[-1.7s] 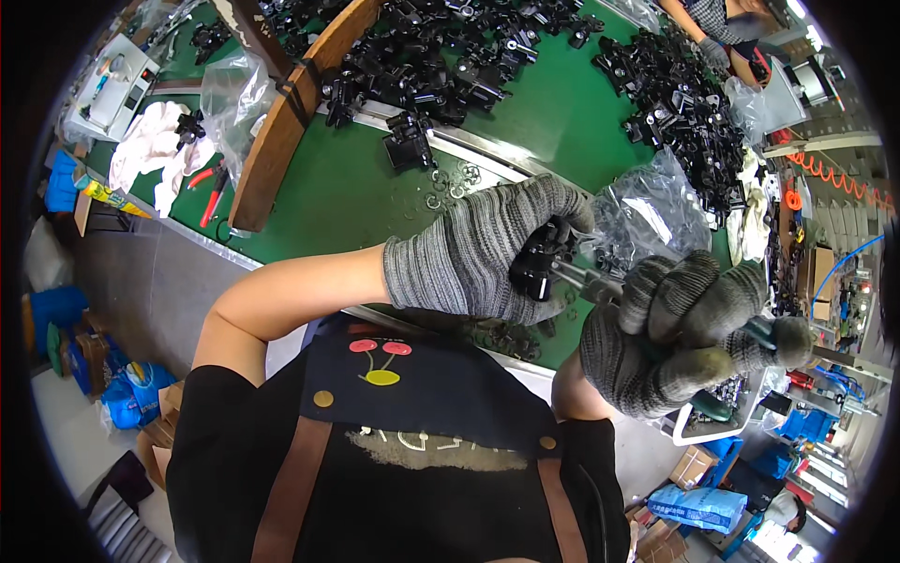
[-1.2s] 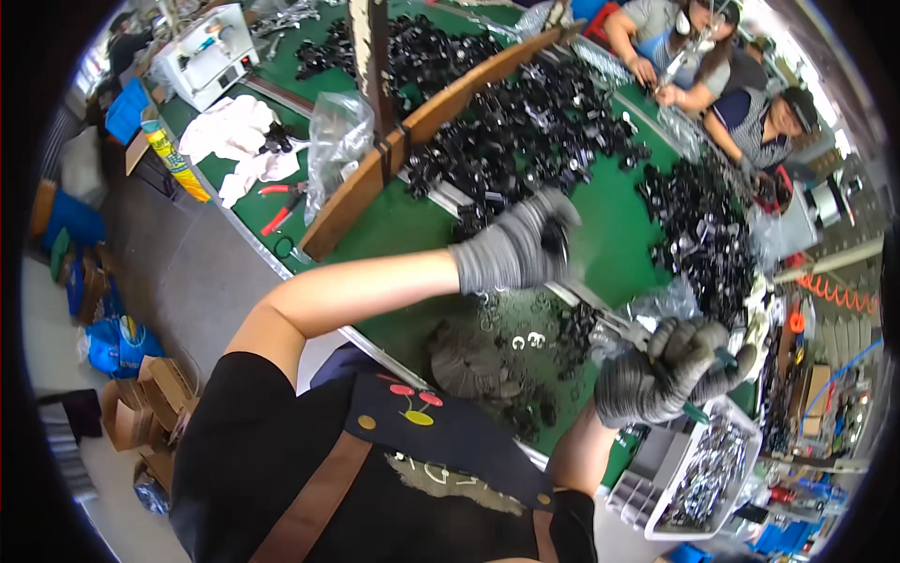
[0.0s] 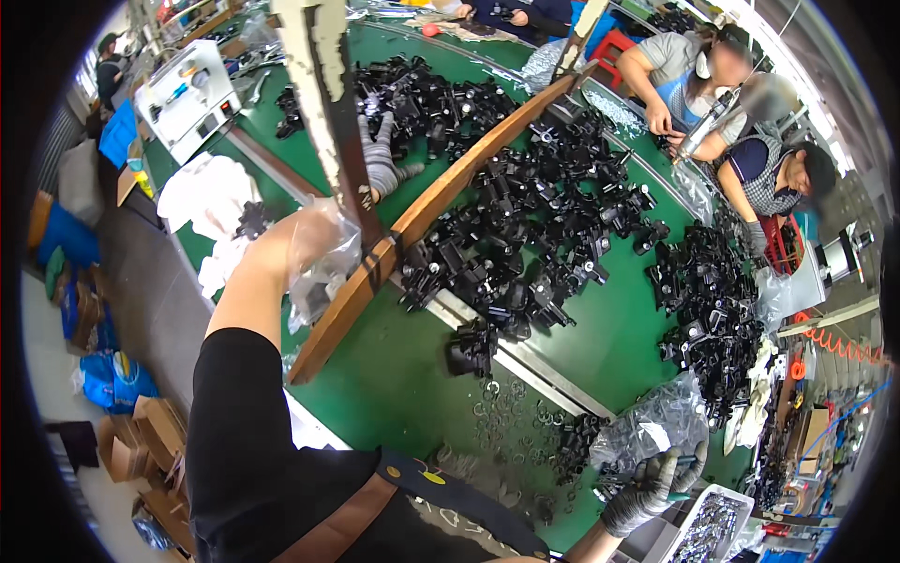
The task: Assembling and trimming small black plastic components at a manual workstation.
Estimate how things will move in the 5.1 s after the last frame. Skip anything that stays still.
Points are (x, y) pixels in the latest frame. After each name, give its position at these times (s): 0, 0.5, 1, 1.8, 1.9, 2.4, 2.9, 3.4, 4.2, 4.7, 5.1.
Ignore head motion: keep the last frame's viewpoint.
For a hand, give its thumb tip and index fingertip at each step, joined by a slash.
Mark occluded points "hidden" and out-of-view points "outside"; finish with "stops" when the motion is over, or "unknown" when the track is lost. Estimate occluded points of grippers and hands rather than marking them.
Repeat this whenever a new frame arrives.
green-handled pliers: (650, 490) (678, 390) (588, 279) (672, 334) (680, 325) (682, 261) (674, 239) (665, 217) (629, 255) (690, 346) (668, 509)
left hand: (422, 168)/(392, 111) (410, 70)/(408, 69) (342, 72)/(311, 33) (343, 73)/(323, 55) (367, 72)/(334, 53) (333, 74)/(316, 56) (333, 80)/(319, 63) (332, 78)/(317, 56) (398, 65)/(310, 22) (573, 329)/(619, 290) (545, 364)/(556, 326)
right hand: (677, 452)/(705, 443) (670, 379)/(693, 352) (613, 280)/(616, 267) (671, 334)/(680, 322) (684, 336)/(691, 322) (683, 255)/(689, 256) (704, 276)/(698, 284) (661, 204)/(667, 199) (615, 259)/(625, 244) (702, 314)/(713, 287) (651, 486)/(674, 449)

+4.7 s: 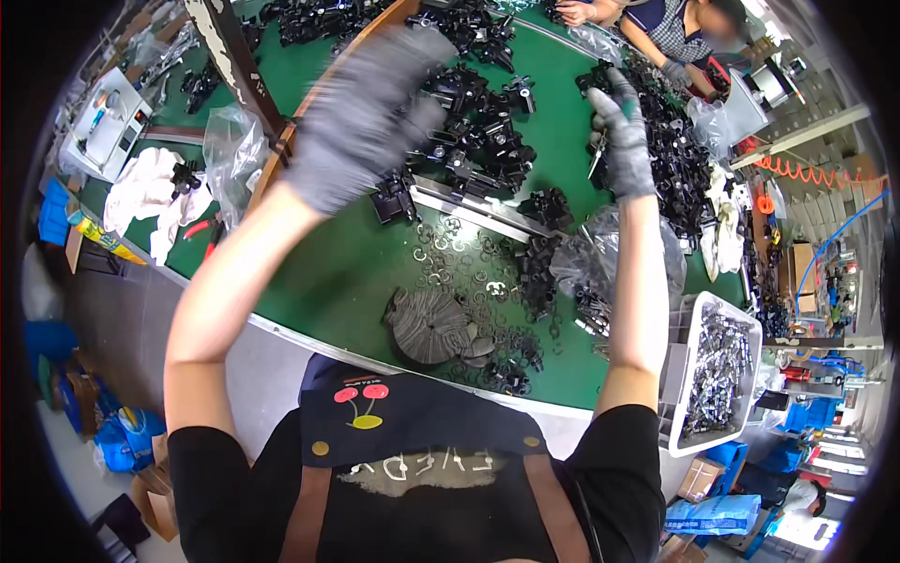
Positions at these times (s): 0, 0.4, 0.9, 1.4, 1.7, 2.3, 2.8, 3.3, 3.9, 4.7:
green-handled pliers: (602, 134) (651, 296) (551, 324) (604, 351) (603, 372) (501, 356) (462, 353) (482, 323) (518, 309) (454, 280)
black plastic housing: hidden hidden (540, 240) (383, 280) (425, 312) (435, 336) (441, 343) (409, 332) (389, 345) (383, 340)
left hand: (438, 112)/(450, 49) (467, 203)/(464, 165) (511, 294)/(544, 162) (352, 270)/(389, 222) (420, 306)/(446, 279) (405, 301)/(458, 306) (446, 300)/(467, 303) (394, 288)/(442, 308) (404, 340)/(414, 328) (394, 325)/(408, 322)
right hand: (594, 93)/(604, 78) (613, 264)/(623, 224) (597, 265)/(544, 238) (609, 349)/(611, 331) (610, 374)/(611, 357) (487, 345)/(474, 320) (471, 350)/(454, 323) (484, 328)/(475, 289) (519, 295)/(568, 223) (440, 290)/(454, 239)

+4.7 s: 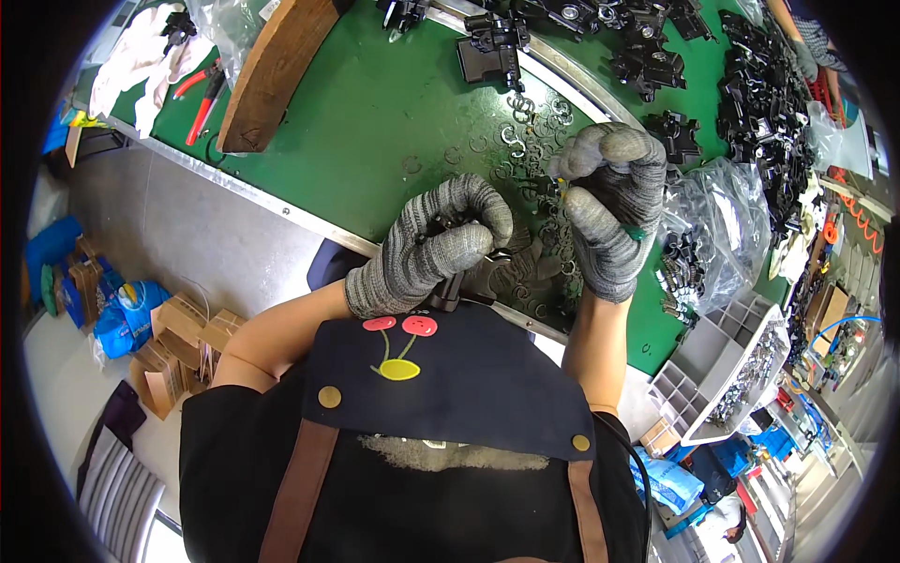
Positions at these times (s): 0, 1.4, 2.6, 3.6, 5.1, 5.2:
green-handled pliers: (598, 204) (680, 291) (568, 396) (572, 224) (651, 346) (562, 310)
black plastic housing: (457, 256) (500, 276) stops
left hand: (486, 244)/(496, 231) (527, 247)/(538, 239) (528, 265)/(547, 231) (495, 247)/(531, 217) (501, 282)/(534, 213) (505, 291)/(536, 215)
right hand: (572, 210)/(614, 142) (794, 343)/(835, 224) (677, 488)/(673, 276) (561, 201)/(567, 189) (578, 285)/(625, 224) (522, 286)/(542, 228)

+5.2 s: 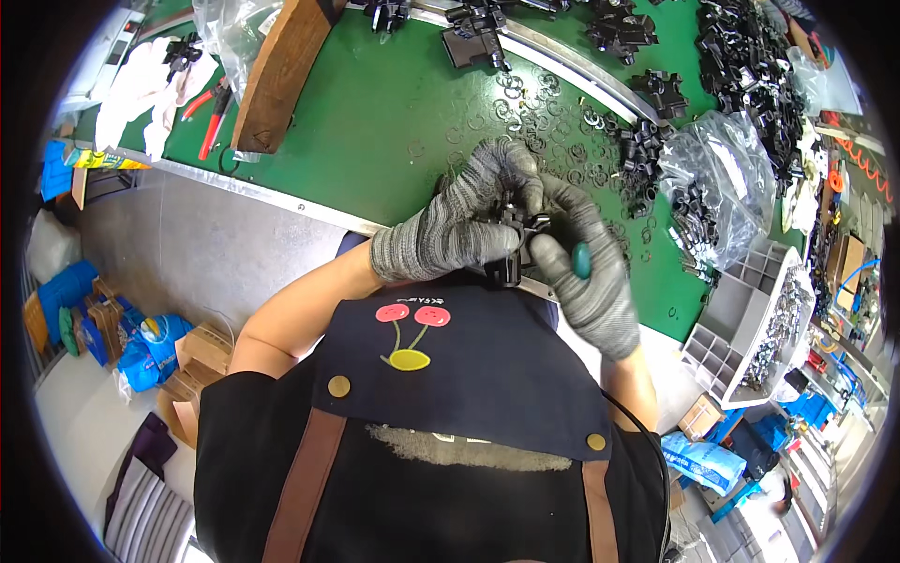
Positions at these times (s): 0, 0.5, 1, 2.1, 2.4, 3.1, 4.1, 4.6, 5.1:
green-handled pliers: (579, 263) (594, 265) (590, 258) (632, 276) (658, 308) (706, 276) (661, 243) (670, 273) (669, 250)
black plastic housing: (515, 239) (523, 233) (532, 229) (530, 245) (526, 244) hidden hidden hidden hidden
black plastic housing: hidden hidden hidden hidden hidden hidden (524, 229) (531, 231) (508, 240)
metal piston with spring: hidden hidden hidden hidden hidden hidden hidden (616, 209) (527, 218)
left hand: (519, 242)/(539, 170) (543, 274)/(557, 206) (545, 256)/(563, 206) (539, 293)/(560, 227) (538, 288)/(562, 223) outside (517, 267)/(545, 174) (534, 251)/(552, 179) (523, 219)/(558, 193)
right hand: (536, 242)/(548, 187) (551, 239)/(556, 184) (551, 233)/(553, 184) (626, 319)/(732, 262) (565, 305)/(586, 259) (691, 232)/(728, 208) (673, 247)/(682, 227) (653, 211)/(669, 196) (630, 279)/(716, 139)

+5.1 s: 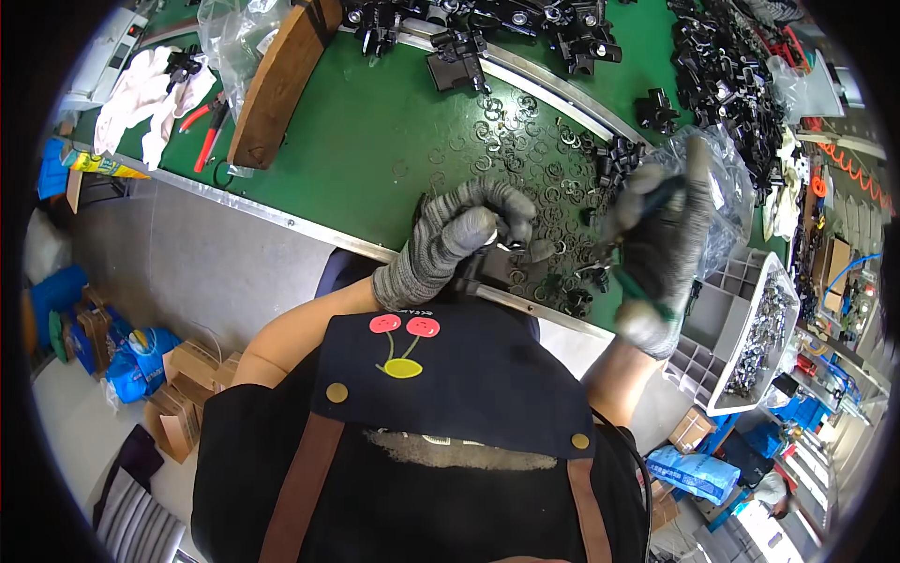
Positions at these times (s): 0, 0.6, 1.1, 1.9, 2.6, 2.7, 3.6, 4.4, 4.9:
green-handled pliers: (633, 253) (607, 196) (594, 186) (593, 169) (572, 236) (562, 245) (608, 327) (579, 247) (573, 258)
black plastic housing: (485, 253) (477, 246) (480, 251) (486, 245) (506, 260) (503, 262) (492, 251) (492, 263) (495, 259)
left hand: (498, 232)/(532, 209) (492, 213)/(506, 216) (492, 214)/(512, 218) (506, 201)/(521, 205) (521, 226)/(536, 208) (518, 228)/(534, 208) (515, 239)/(527, 213) (513, 210)/(524, 225) (505, 207)/(510, 220)
right hand: (596, 282)/(675, 147) (634, 189)/(674, 162) (618, 168)/(654, 158) (589, 150)/(622, 128) (676, 248)/(673, 121) (645, 276)/(659, 162) (549, 281)/(572, 246) (540, 210)/(553, 206) (543, 215)/(555, 209)

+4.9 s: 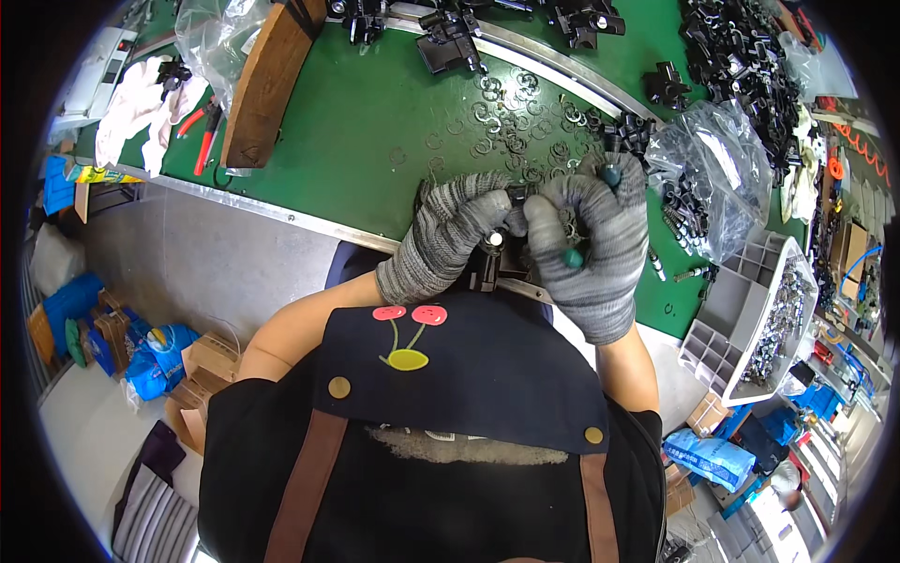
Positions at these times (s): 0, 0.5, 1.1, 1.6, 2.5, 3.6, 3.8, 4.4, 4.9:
green-handled pliers: (577, 246) (625, 221) (635, 278) (592, 328) (578, 246) (660, 246) (652, 224) (658, 269) (599, 276)
black plastic housing: hidden hidden hidden hidden hidden (611, 90) (600, 161) (517, 225) (507, 230)
metal piston with spring: hidden hidden hidden hidden (656, 262) (656, 262) (656, 262) (625, 226) (539, 224)
left hand: (503, 193)/(511, 205) (501, 193)/(516, 217) (495, 247)/(516, 205) (505, 253)/(521, 211) (510, 266)/(526, 201) (641, 57)/(627, 58) (624, 160)/(620, 108) (490, 156)/(534, 177) (467, 167)/(530, 189)
right hand: (543, 200)/(555, 193) (572, 184)/(576, 186) (557, 243)/(626, 175) (501, 272)/(501, 221) (534, 225)/(535, 179) (632, 197)/(655, 170) (621, 185)/(643, 154) (646, 250)/(661, 234) (561, 251)/(575, 221)

